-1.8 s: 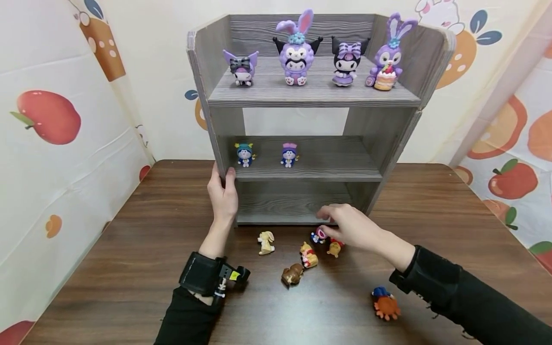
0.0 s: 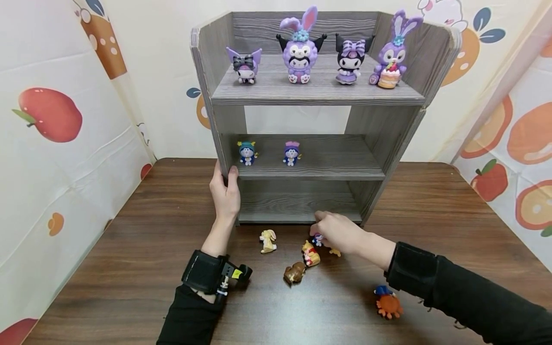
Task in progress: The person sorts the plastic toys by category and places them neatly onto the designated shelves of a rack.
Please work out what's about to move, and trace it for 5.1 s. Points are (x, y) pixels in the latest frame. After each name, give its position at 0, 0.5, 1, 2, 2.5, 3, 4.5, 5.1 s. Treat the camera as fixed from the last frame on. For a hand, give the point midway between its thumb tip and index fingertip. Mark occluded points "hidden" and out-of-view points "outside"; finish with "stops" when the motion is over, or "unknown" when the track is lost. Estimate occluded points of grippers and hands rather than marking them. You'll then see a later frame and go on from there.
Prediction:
Doraemon figure with pink hat: (318, 240) (320, 235) (320, 236) (337, 200) (339, 165) (332, 156) stops
right hand: (319, 239) (314, 237) (317, 238) (336, 199) (338, 162) (330, 153) (349, 162) (360, 252)

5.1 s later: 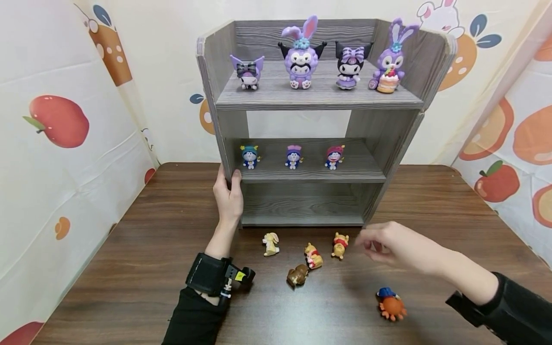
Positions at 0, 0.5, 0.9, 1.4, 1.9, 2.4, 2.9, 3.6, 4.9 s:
Doraemon figure with orange crab hat: (391, 304) (391, 304) (391, 304) (382, 299) (371, 283) (359, 273) (353, 269) (355, 265) (356, 265)
right hand: (362, 253) (386, 289) (386, 309) (381, 306) (367, 291) (357, 279) (355, 272) (358, 263) (353, 265)

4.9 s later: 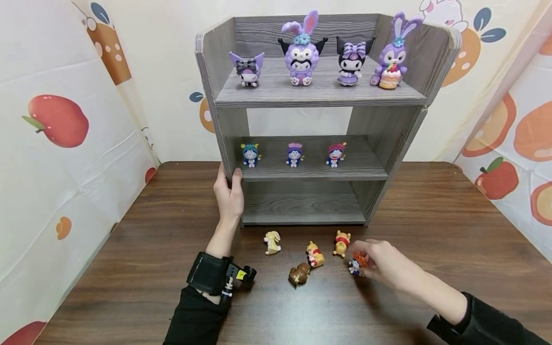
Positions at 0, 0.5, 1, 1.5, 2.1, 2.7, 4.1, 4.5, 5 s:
Doraemon figure with orange crab hat: (358, 264) (357, 265) (356, 263) (357, 262) (372, 218) (375, 164) (367, 157) (367, 157) (372, 155)
right hand: (355, 264) (359, 261) (352, 269) (356, 264) (371, 220) (374, 164) (372, 152) (372, 153) (371, 147)

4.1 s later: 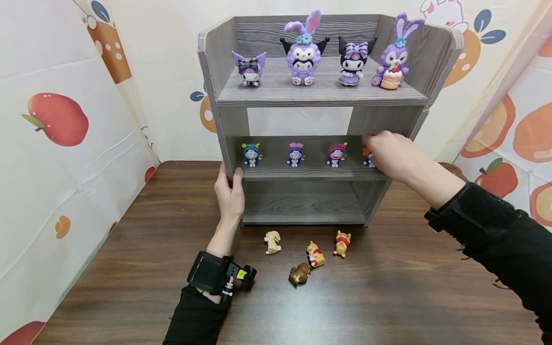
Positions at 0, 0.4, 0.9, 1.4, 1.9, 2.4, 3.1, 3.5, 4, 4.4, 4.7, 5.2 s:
right hand: (373, 152) (373, 153) (372, 147) (357, 188) (344, 240) (339, 252) (339, 251) (342, 247) (343, 243) (344, 243) (345, 239) (349, 244)

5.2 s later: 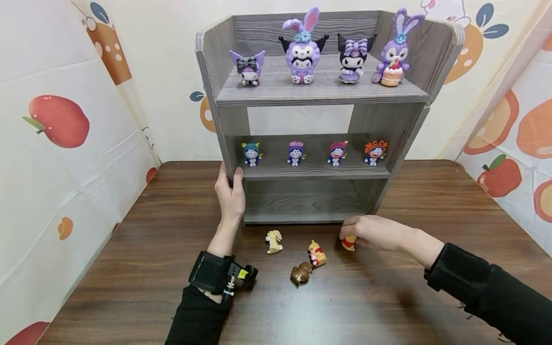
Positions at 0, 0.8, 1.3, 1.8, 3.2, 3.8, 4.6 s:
Winnie the Pooh figure: (349, 241) (351, 237) (349, 240) (347, 232) (350, 205) (351, 207) (354, 200)
right hand: (351, 242) (349, 238) (352, 240) (352, 232) (353, 197) (353, 199) (337, 218)

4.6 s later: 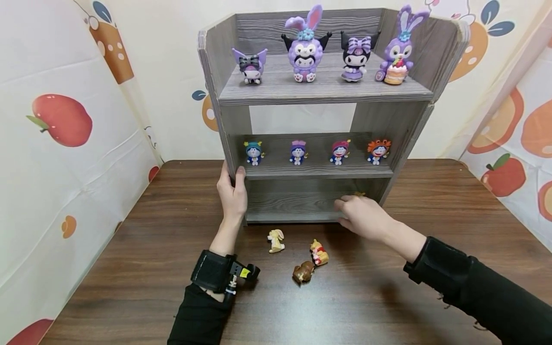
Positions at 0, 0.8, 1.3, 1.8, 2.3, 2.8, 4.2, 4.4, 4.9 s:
Winnie the Pooh with Piglet figure: (319, 253) (320, 255) (321, 256) (320, 247) (322, 249) (324, 251) (330, 212) (331, 205) (328, 199)
right hand: (339, 218) (314, 246) (314, 251) (317, 241) (322, 248) (322, 252) (330, 208) (330, 203) (328, 198)

